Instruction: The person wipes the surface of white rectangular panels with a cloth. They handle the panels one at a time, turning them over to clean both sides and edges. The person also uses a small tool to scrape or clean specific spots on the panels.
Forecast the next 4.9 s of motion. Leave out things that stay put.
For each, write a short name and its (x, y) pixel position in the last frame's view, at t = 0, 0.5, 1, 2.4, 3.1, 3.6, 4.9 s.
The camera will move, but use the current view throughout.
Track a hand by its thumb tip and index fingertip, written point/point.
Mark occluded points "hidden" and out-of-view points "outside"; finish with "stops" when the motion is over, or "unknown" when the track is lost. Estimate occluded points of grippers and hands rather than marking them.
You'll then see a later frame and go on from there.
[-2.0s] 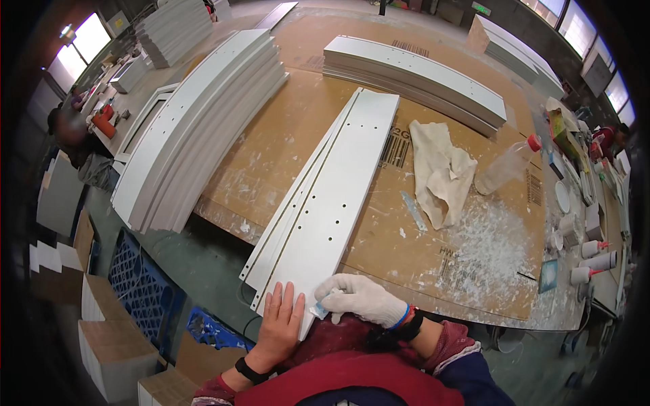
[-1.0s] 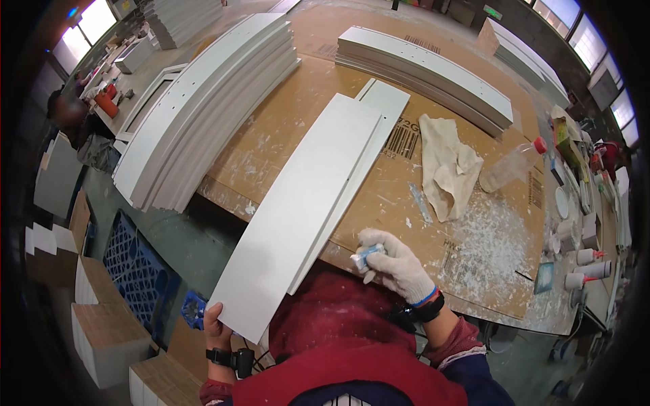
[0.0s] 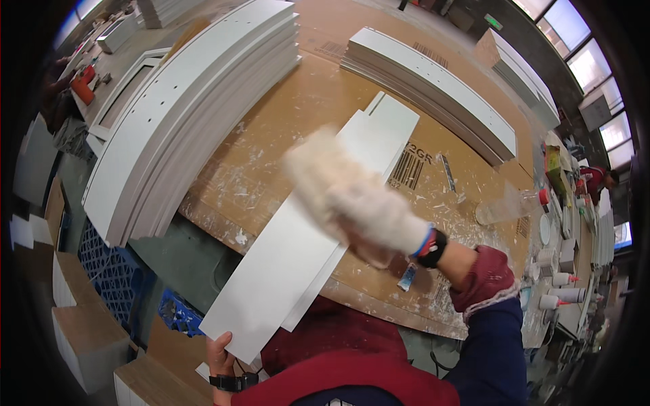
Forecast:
white drilled panel: (297, 233) (326, 217) (322, 215) (316, 208) stops
cream cloth: (327, 183) (402, 115) (351, 134) (451, 146) stops
metal scraper blade: (448, 173) (448, 173) (448, 173) (409, 231) (383, 149) (362, 189) (401, 139)
right hand: (346, 216)/(336, 206) (409, 120)/(411, 115) (367, 144)/(361, 138) (413, 232)/(415, 227) (393, 155)/(386, 152) (370, 197)/(369, 195) (405, 147)/(406, 146)

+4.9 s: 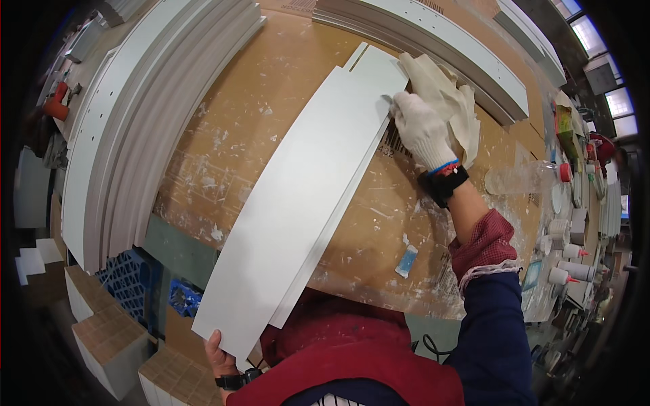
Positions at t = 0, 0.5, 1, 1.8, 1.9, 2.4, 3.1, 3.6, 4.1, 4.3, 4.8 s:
white drilled panel: (303, 185) (301, 186) (301, 188) (297, 187) (301, 187) (305, 189) (303, 188) (313, 207) (283, 243) (277, 234) (274, 258)
metal scraper blade: (388, 99) (375, 115) (376, 116) (371, 90) (397, 75) (403, 75) (340, 138) (373, 87) (284, 219) (241, 290) (252, 332)
left hand: (216, 331)/(214, 312) (215, 332)/(214, 312) (214, 331)/(213, 313) (213, 334)/(213, 314) (214, 333)/(212, 314) (214, 335)/(211, 315) (213, 333)/(211, 313) (218, 307)/(241, 294) (207, 304)/(241, 291) (209, 297)/(247, 277) (206, 298)/(245, 276)
right hand: (397, 107)/(398, 105) (389, 121)/(388, 117) (390, 119)/(392, 118) (379, 98)/(381, 99) (400, 80)/(403, 81) (397, 88)/(398, 84) (351, 147)/(359, 146) (376, 93)/(386, 92) (290, 336)/(285, 330) (268, 295)/(268, 293) (282, 327)/(272, 324)

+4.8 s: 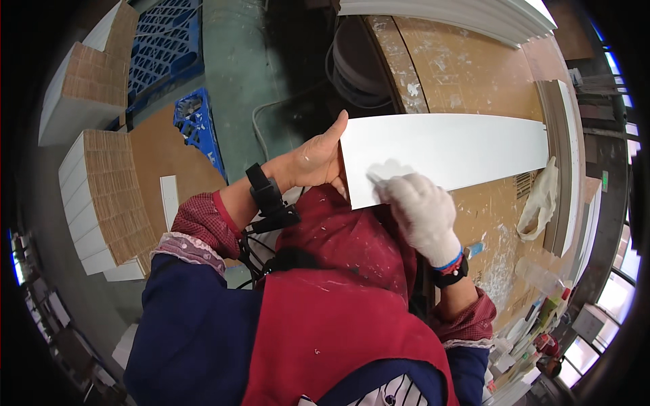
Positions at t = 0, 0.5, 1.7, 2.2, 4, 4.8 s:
white drilled panel: (457, 152) (455, 154) (471, 166) (467, 166) (538, 39) outside
metal scraper blade: (374, 179) (355, 214) (494, 207) stops
small blue sanding pad: (474, 250) (474, 250) (463, 250) hidden (472, 234) (477, 229)
left hand: (344, 108)/(381, 136) (345, 114)/(381, 141) (356, 144)/(368, 165) (364, 142)/(367, 170) (332, 25)/(363, 20) outside
right hand: (388, 203)/(383, 193) (371, 234)/(362, 225) (460, 249)/(468, 235) (366, 240)/(372, 214) (482, 232)/(486, 228) (488, 227)/(489, 223)

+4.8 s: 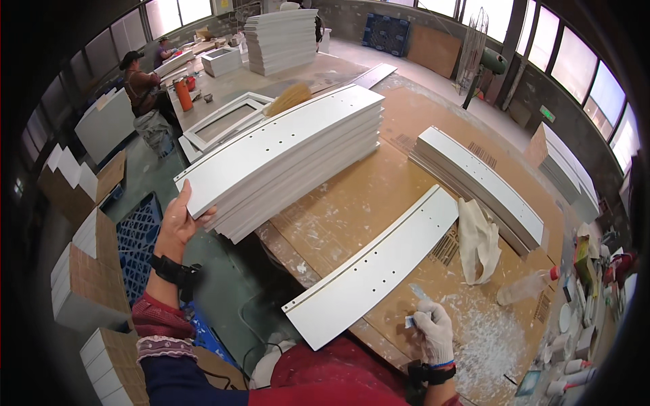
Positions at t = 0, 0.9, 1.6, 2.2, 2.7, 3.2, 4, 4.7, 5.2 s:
white drilled panel: (380, 269) (379, 276) (381, 274) (387, 273) (391, 271) (393, 271) (396, 266) (395, 258) (377, 279)
metal scraper blade: (418, 292) (418, 292) (413, 299) (407, 255) hidden hidden hidden (335, 280) (398, 260)
small blue sanding pad: (410, 322) (471, 301) stops
left hand: (183, 179)/(203, 188) (307, 331)/(307, 335) (314, 332)/(316, 333) (328, 338)/(333, 337) (331, 343)/(334, 335) (332, 342)/(334, 330) (337, 342)/(341, 328) (335, 340)/(338, 331) (318, 345)/(322, 341)
right hand: (420, 313)/(421, 309) (434, 309)/(443, 290) (420, 310)/(425, 309) (420, 264)/(419, 255) (327, 321)/(319, 311) (304, 325)/(296, 318) (310, 327)/(301, 317) (348, 294)/(341, 284) (407, 271)/(405, 266)

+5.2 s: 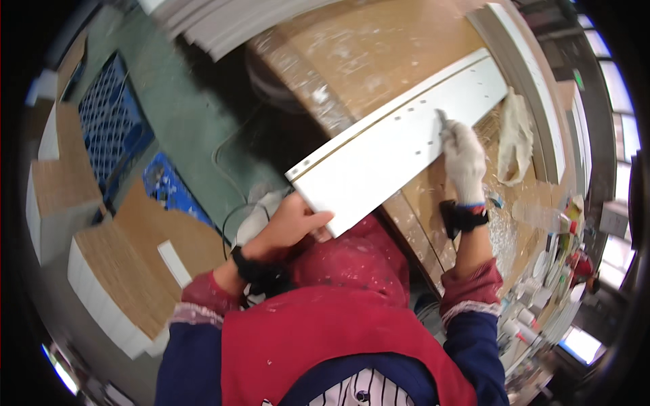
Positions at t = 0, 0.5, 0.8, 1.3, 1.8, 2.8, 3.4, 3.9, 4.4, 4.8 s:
white drilled panel: (411, 134) (374, 134) (367, 144) (353, 155) (347, 159) (344, 145) (343, 140) (344, 143) (347, 151) (342, 148)
metal scraper blade: (442, 119) (398, 118) (495, 102) (481, 70) (479, 67) (484, 145) stops
clear bottle with red cap: (543, 218) (543, 218) (543, 218) (543, 218) (543, 218) (543, 218) (543, 218) (543, 218) (537, 215) (542, 189)
left hand: (328, 215)/(330, 207) (271, 214)/(275, 205) (248, 233)/(248, 215) (234, 240)/(231, 222) (226, 237)/(232, 225) (213, 226)/(230, 218) (221, 228)/(227, 215) (223, 228)/(225, 211) (224, 229)/(223, 210) (216, 226)/(222, 210)
right hand: (449, 137)/(448, 130) (416, 137)/(413, 134) (495, 105)/(493, 103) (484, 83)/(480, 82) (476, 84)/(474, 83) (511, 199)/(511, 195) (502, 207)/(512, 199) (525, 154)/(545, 142) (545, 202)/(557, 216) (531, 197)/(553, 183)

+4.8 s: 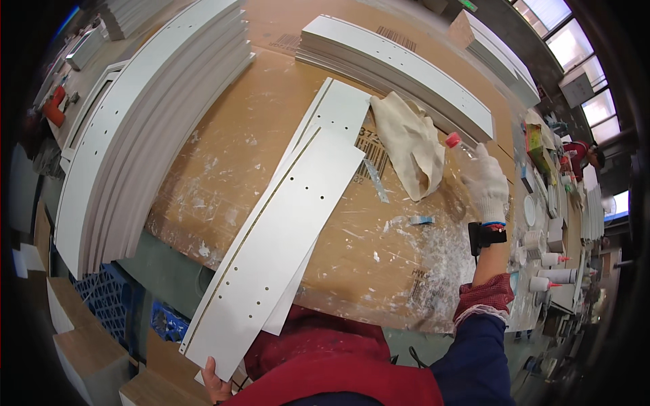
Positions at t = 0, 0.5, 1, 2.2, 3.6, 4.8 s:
white drilled panel: (270, 252) hidden hidden (272, 248) (283, 257) (283, 255)
cream cloth: (410, 142) (410, 142) (410, 142) (406, 139) (320, 113) (366, 126)
clear bottle with red cap: (471, 165) (480, 181) (479, 185) (511, 217) stops
right hand: (466, 179)/(481, 147) (484, 176)/(481, 158) (476, 190)/(486, 162) (431, 163)/(432, 170) (308, 141)/(309, 138) (352, 115)/(353, 112)

